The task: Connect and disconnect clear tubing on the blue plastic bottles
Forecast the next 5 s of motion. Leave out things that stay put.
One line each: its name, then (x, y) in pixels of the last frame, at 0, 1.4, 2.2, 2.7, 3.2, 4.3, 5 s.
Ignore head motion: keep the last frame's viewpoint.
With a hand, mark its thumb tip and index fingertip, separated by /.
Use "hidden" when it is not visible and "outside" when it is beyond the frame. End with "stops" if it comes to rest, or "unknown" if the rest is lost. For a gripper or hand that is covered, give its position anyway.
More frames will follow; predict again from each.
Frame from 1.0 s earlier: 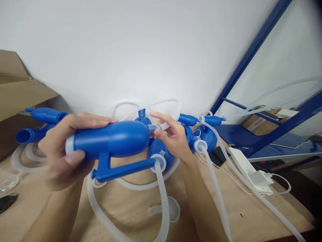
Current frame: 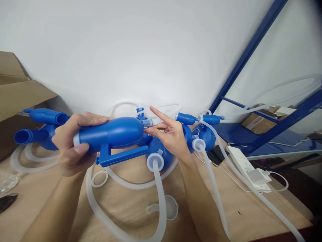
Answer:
blue urinal funnel with handle: (112, 134) (113, 132) (110, 132) (110, 132) hidden (121, 130) (167, 112)
clear plastic tube: (113, 227) (115, 230) (119, 229) (118, 229) (118, 230) (117, 237) (123, 226)
metal wire hose clamp: (151, 122) (148, 118) (149, 119) (146, 119) (143, 119) hidden hidden
left hand: (97, 143)/(104, 123) (101, 142)/(109, 123) (90, 141)/(103, 120) (92, 140)/(104, 119) unknown
right hand: (146, 129)/(147, 106) (148, 120)/(154, 121) (147, 124)/(143, 128) (145, 123)/(142, 128) (143, 123)/(142, 131) (147, 138)/(143, 114) (172, 120)/(173, 101)

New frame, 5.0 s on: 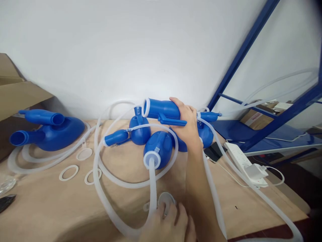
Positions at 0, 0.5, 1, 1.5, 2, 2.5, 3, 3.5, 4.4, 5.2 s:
blue urinal funnel with handle: (163, 110) (154, 116) (148, 121) (137, 127) (133, 128) (131, 131) (133, 134) (136, 133) (141, 130) (134, 132)
translucent cap with strap: (167, 202) (142, 166) (110, 118) (112, 127) (111, 128) (113, 138) (117, 134) (121, 132) hidden (119, 138)
clear plastic tube: (118, 223) (114, 219) (111, 221) (105, 217) (104, 222) (103, 227) (106, 227) (107, 228) stops
left hand: (180, 224)/(186, 215) (178, 217)/(179, 208) (119, 120)/(101, 132) (137, 130)/(124, 105) (134, 130)/(118, 102) (131, 137)/(137, 115) (135, 134)/(136, 127) (134, 129)/(131, 129) (133, 131)/(142, 128) (133, 138)/(136, 116)
right hand: (168, 117)/(168, 98) (157, 125)/(160, 106) (149, 133)/(153, 109) (138, 142)/(143, 115) (135, 137)/(137, 118) (128, 136)/(141, 96) (132, 135)/(130, 115) (140, 134)/(138, 125) (144, 138)/(142, 136) (138, 130)/(136, 123)

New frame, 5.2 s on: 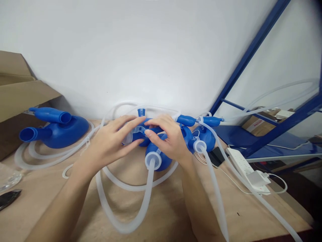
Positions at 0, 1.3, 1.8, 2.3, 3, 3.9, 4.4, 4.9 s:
blue urinal funnel with handle: (142, 133) (135, 137) (94, 96) (112, 106) (132, 118) (149, 136) (162, 137) (156, 129)
translucent cap with strap: (128, 138) (121, 139) hidden hidden (111, 121) (135, 136) (136, 131) (137, 126)
blue plastic bottle: (159, 155) (159, 149) (160, 148) (161, 147) (161, 147) (160, 150) (161, 152) (156, 148)
clear plastic tube: (116, 225) (110, 224) (126, 202) (125, 202) (123, 202) (120, 217) (121, 209) (116, 204)
metal wire hose clamp: hidden hidden (110, 73) (129, 92) (151, 113) (165, 135) (179, 138) (178, 128)
blue urinal funnel with handle: (119, 138) (119, 138) (119, 138) (119, 138) (147, 133) (134, 151) stops
clear plastic tube: (132, 188) (132, 188) (132, 188) (139, 186) (137, 175) (137, 185) (140, 190) (140, 190)
left hand: (141, 138)/(145, 118) (129, 139)/(131, 134) (90, 106)/(89, 100) unknown
right hand: (147, 131)/(144, 125) (158, 138)/(164, 129) (159, 135)/(162, 127) (170, 118)/(168, 117) (192, 110)/(188, 104) (165, 124)/(164, 124) stops

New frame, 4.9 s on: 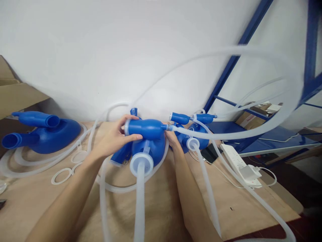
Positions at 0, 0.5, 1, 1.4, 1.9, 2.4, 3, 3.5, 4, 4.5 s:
blue urinal funnel with handle: (146, 128) (155, 97) (159, 103) (162, 111) (159, 112) stops
translucent cap with strap: (127, 127) (138, 101) (148, 102) (149, 105) (150, 109) (150, 113) (150, 113) (150, 113) hidden hidden
blue plastic bottle: (149, 148) (162, 124) (158, 118) (161, 124) (155, 126) stops
clear plastic tube: (104, 208) (136, 190) (140, 157) (143, 161) (140, 165) stops
metal wire hose clamp: (168, 127) (170, 88) hidden hidden hidden hidden hidden hidden hidden hidden
blue urinal funnel with handle: (121, 154) (121, 154) (121, 154) (121, 154) (121, 139) (123, 126) (124, 118) (131, 113) (139, 113) (139, 113)
clear plastic tube: (123, 190) (123, 190) (135, 190) (144, 181) (120, 189) (108, 191) (108, 183) (105, 185) (110, 193) (110, 193)
left hand: (142, 137)/(136, 120) (154, 101)/(145, 96) (159, 105)/(152, 100) (162, 115)/(157, 107) (123, 123)/(120, 115) unknown

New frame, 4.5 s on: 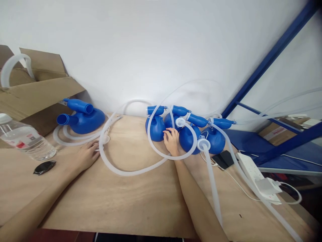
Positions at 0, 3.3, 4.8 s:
blue plastic bottle: (87, 122) (142, 152) (142, 153)
blue urinal funnel with handle: (80, 106) (140, 135) (141, 136)
right hand: (166, 133)/(163, 131) (136, 144)/(134, 122) (138, 143)/(138, 123)

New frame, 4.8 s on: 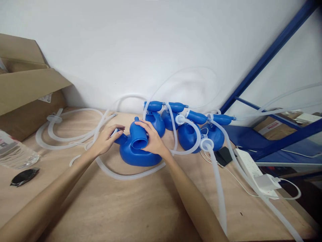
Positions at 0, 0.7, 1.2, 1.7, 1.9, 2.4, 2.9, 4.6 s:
blue urinal funnel with handle: (138, 134) (138, 134) (138, 135) (134, 139) (134, 138) (133, 140) (164, 124) (161, 126)
white plastic ring: (77, 161) (77, 161) (77, 161) (80, 160) (81, 160) (116, 128) (134, 113) (146, 121)
right hand: (135, 145)/(134, 122) (134, 145)/(134, 123) (133, 146)/(135, 124) (133, 145)/(129, 128) (130, 147)/(130, 126) (131, 148)/(130, 129) (154, 129)/(153, 119) (164, 126)/(160, 117)

